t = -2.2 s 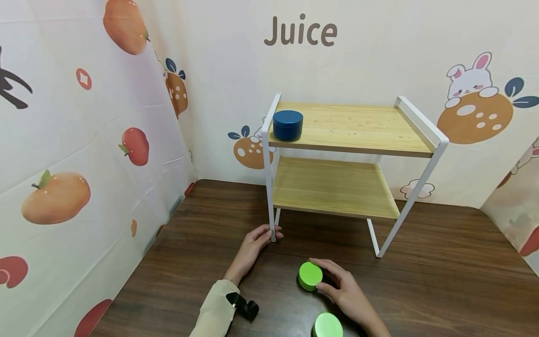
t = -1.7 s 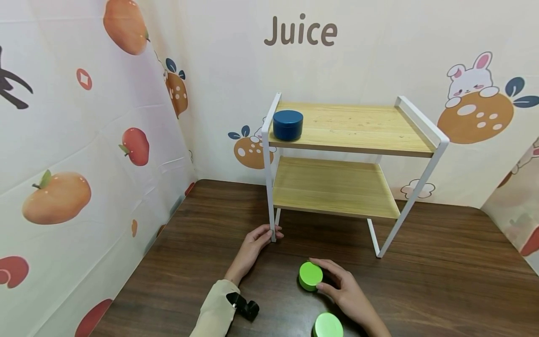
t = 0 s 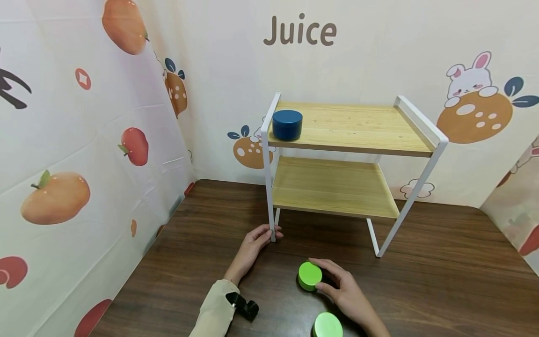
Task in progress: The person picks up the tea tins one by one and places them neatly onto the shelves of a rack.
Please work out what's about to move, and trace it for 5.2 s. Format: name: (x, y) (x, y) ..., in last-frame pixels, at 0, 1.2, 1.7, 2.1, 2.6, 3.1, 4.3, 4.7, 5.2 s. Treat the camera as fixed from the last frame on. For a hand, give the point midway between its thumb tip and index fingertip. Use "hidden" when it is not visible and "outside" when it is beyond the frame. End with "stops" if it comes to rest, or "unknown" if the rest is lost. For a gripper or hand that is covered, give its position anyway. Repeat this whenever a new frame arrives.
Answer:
round green tea tin: (310, 276) (311, 276) (311, 277) (312, 275) (313, 270) (317, 262) (326, 247) (329, 237) (334, 225)
right hand: (313, 275) (314, 274) (314, 274) (316, 273) (317, 269) (321, 260) (330, 244) (334, 233) (339, 221)

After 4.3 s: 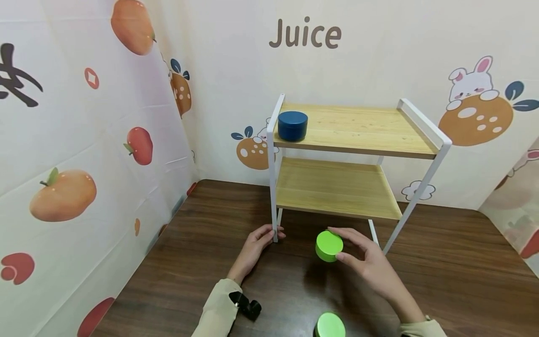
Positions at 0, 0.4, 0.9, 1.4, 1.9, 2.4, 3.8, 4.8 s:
round green tea tin: (329, 246) (333, 236) (338, 224) (346, 207) (353, 188) (357, 165) (348, 125) (349, 129)
right hand: (333, 244) (338, 233) (343, 221) (352, 203) (360, 184) (365, 159) (352, 116) (363, 111)

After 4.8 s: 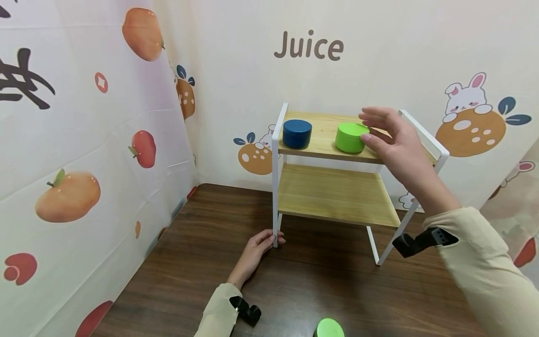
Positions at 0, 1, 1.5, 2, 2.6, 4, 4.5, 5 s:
right hand: (364, 121) (402, 171) (389, 256) (362, 295) (352, 306) (342, 320) stops

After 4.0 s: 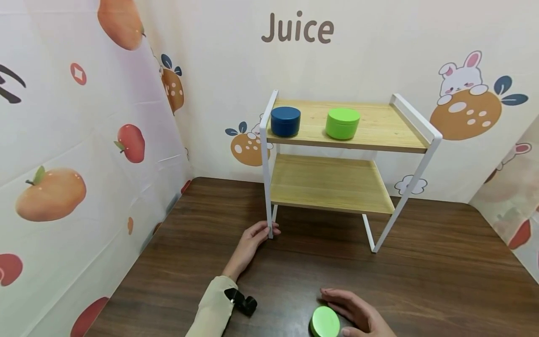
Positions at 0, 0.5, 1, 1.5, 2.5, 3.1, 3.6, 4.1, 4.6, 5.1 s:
right hand: (336, 310) (334, 311) (332, 311) (330, 311) (330, 314) (329, 318) (329, 318) stops

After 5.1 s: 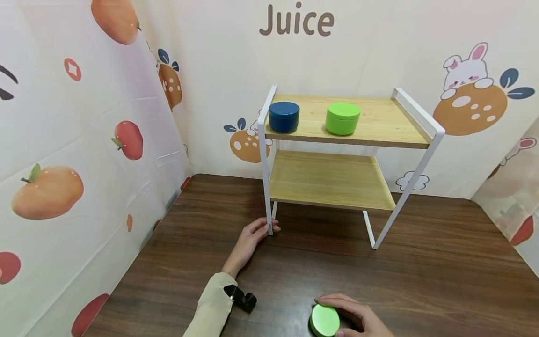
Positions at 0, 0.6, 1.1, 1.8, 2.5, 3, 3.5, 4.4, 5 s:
round green tea tin: (324, 321) (324, 321) (324, 321) (325, 321) (325, 320) (326, 318) (328, 316) (335, 305) (348, 291)
right hand: (329, 319) (329, 319) (329, 318) (330, 318) (331, 317) (332, 314) (333, 311) (340, 300) (355, 289)

